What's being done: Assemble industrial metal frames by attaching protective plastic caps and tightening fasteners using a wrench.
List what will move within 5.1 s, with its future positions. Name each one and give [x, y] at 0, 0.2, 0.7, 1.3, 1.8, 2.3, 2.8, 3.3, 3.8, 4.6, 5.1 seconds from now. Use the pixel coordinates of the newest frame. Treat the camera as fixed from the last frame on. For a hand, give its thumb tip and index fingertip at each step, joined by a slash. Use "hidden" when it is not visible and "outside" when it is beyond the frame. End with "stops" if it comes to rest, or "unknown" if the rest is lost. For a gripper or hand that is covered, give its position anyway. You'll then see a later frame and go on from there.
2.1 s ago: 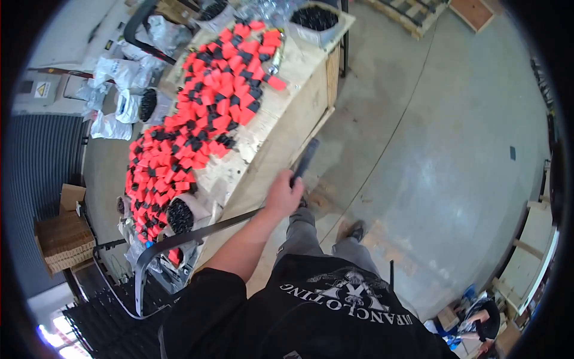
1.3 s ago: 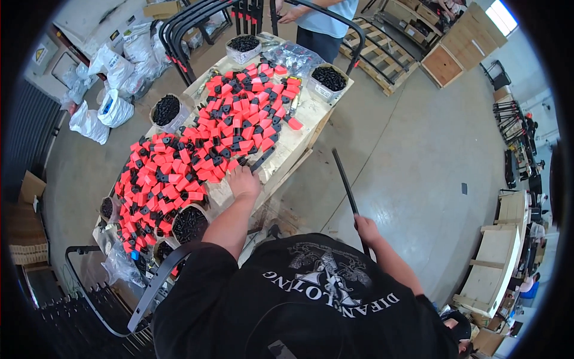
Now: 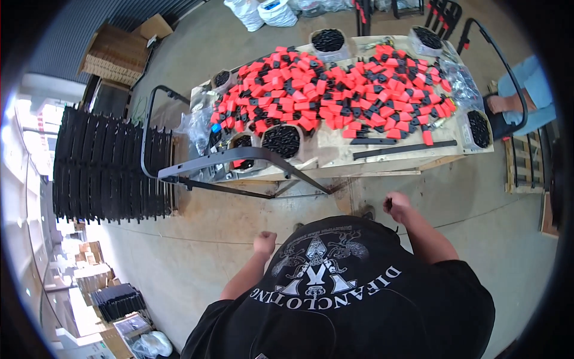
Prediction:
red and black plastic cap: hidden hidden hidden [241, 166] [278, 189] [274, 186] [274, 182] [296, 193] [296, 190] [295, 190] [296, 181]
handful of black bolts and nuts: [387, 205] [364, 207] [312, 218] [334, 226] [298, 195] [294, 196] [299, 198] hidden hidden hidden hidden
left hand: [276, 233]/[273, 237] [267, 206]/[265, 206] [251, 151]/[249, 143] [248, 170]/[247, 165] [289, 199]/[287, 190] [282, 191]/[280, 184] [285, 189]/[281, 183] [298, 192]/[300, 187] [297, 188]/[301, 184] [294, 186]/[300, 187] [293, 199]/[298, 190]
right hand: [386, 193]/[386, 197] [363, 198]/[360, 200] [313, 207]/[310, 203] [336, 217]/[330, 212] [299, 182]/[291, 187] [292, 185]/[284, 185] [293, 186]/[292, 192] [303, 172]/[303, 180] [300, 170]/[299, 175] [299, 168]/[300, 180] [287, 188]/[304, 183]

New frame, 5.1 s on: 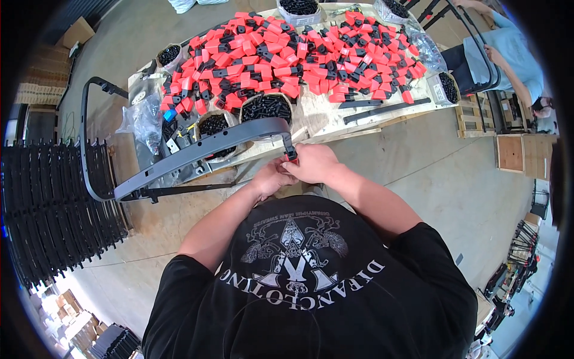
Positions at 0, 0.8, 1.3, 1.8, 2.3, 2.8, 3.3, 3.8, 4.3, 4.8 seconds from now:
left hand: [295, 178]/[294, 167] [286, 174]/[286, 161] [284, 169]/[285, 160] [281, 149]/[286, 156] [281, 146]/[281, 161] [276, 145]/[279, 157] [283, 149]/[286, 157] [221, 143]/[220, 142] [215, 132]/[211, 128] [256, 200]/[252, 183]
right hand: [288, 166]/[303, 157] [296, 153]/[286, 159] [291, 164]/[284, 168] [295, 155]/[300, 152] [295, 155]/[299, 152] [294, 154]/[300, 152] [296, 153]/[301, 150] [309, 166]/[314, 162] [306, 200]/[311, 197] [243, 188]/[239, 188]

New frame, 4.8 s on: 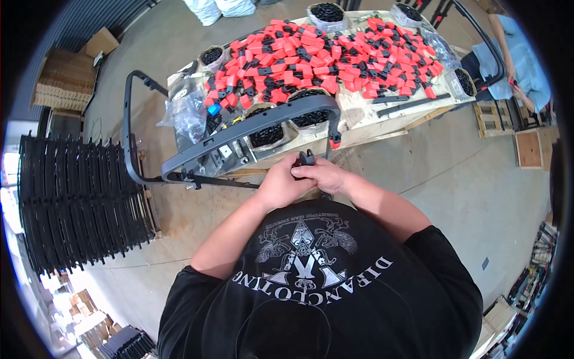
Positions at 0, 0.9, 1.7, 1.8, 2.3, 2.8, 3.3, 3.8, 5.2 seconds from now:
red and black plastic cap: [307, 161] [226, 200] [213, 190] [214, 189] [211, 192] [216, 190] [209, 205] [210, 200] [215, 198]
black bolt: hidden [199, 206] [202, 191] [203, 191] [202, 188] [192, 183] [195, 186] [198, 190] [201, 186]
left hand: [309, 177]/[305, 162] [197, 209]/[196, 207] [201, 185]/[202, 187] [201, 184]/[202, 187] [200, 179]/[202, 187] [190, 180]/[192, 183] [199, 198]/[202, 186] [194, 190]/[197, 188] [196, 187]/[199, 185]
right hand: [296, 167]/[290, 170] [218, 204]/[222, 205] [209, 199]/[212, 187] [208, 198]/[212, 186] [206, 200]/[211, 193] [212, 201]/[217, 190] [212, 212]/[212, 202] [208, 211]/[213, 202] [214, 202]/[215, 200]

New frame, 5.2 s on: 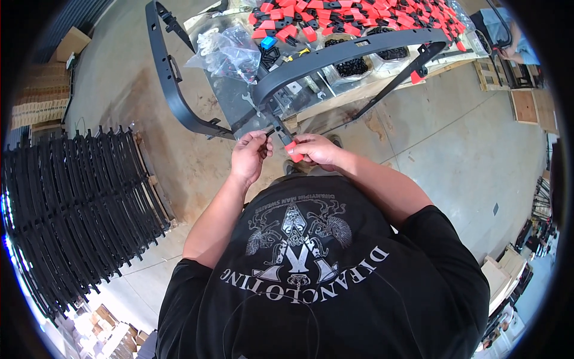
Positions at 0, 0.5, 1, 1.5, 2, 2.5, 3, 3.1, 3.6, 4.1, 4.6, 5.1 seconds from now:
red and black plastic cap: [291, 146] [299, 152] [301, 145] [288, 146] [286, 134] [283, 133] [285, 140] [285, 139] [282, 133] stops
left hand: [261, 136]/[265, 133] [265, 138]/[268, 137] [265, 137]/[268, 136] [258, 136]/[261, 135] [262, 133]/[267, 131] [264, 129]/[270, 129] [268, 125]/[273, 136] [268, 125]/[274, 136] [269, 125]/[277, 136] [295, 152]/[295, 141] [289, 151]/[288, 142] [278, 132]/[270, 138]
right hand: [292, 150]/[289, 149] [290, 159]/[297, 151] [290, 154]/[295, 148] [285, 158]/[292, 146] [282, 146]/[283, 130] [283, 143]/[282, 136] [285, 145]/[284, 143] [285, 145]/[283, 142] [293, 131]/[292, 132] [301, 110]/[286, 124] [295, 141]/[296, 145] [287, 125]/[286, 124]

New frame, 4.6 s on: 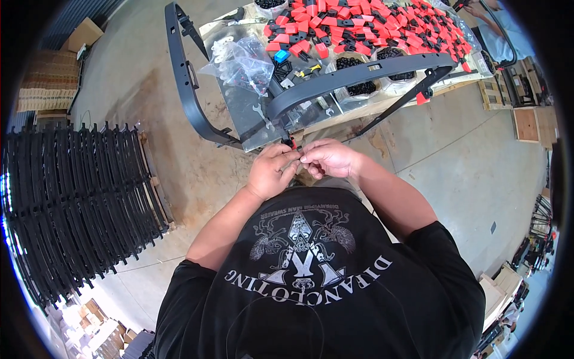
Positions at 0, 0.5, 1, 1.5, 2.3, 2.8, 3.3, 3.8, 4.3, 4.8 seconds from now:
yellow and black T-handle hex key: [309, 70] [309, 70] [309, 70] [309, 70] [309, 70] [309, 70] [309, 70] [309, 70] [323, 113] [330, 135]
silver ratchet wrench: [324, 105] [324, 105] [324, 105] [324, 105] [324, 105] [324, 105] [324, 105] [334, 118] [346, 133] [359, 151]
left hand: [296, 164]/[296, 155] [286, 145]/[278, 150] [286, 143]/[278, 150] [285, 143]/[278, 149] [287, 143]/[278, 149] [284, 144]/[277, 149] [283, 142]/[276, 149] [283, 144]/[275, 151] [283, 149]/[276, 156] [328, 149]/[323, 130]
right hand: [303, 155]/[304, 159] [295, 139]/[294, 138] [292, 136]/[296, 142] [297, 141]/[295, 135] [291, 133]/[293, 139] [290, 133]/[291, 138] [288, 129]/[290, 139] [312, 98]/[314, 90] [319, 120]/[318, 126] [342, 156]/[344, 160]

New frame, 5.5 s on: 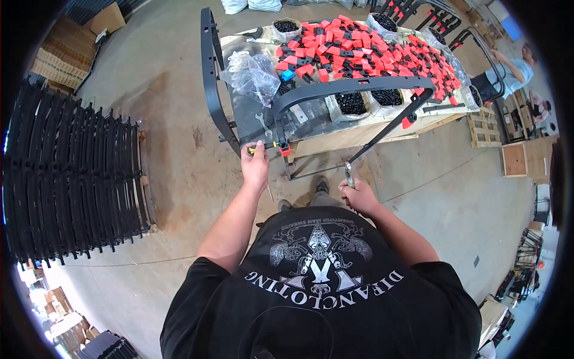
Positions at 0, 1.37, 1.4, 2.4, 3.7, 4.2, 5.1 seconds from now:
silver ratchet wrench: [350, 180] [347, 187] [347, 187] [314, 170] [297, 170] [289, 167] [290, 174]
right hand: [342, 188]/[341, 188] [339, 195]/[340, 195] [338, 195]/[340, 196] [304, 164]/[304, 165] [286, 166]/[289, 164] [283, 161]/[284, 163] [285, 168]/[287, 171]

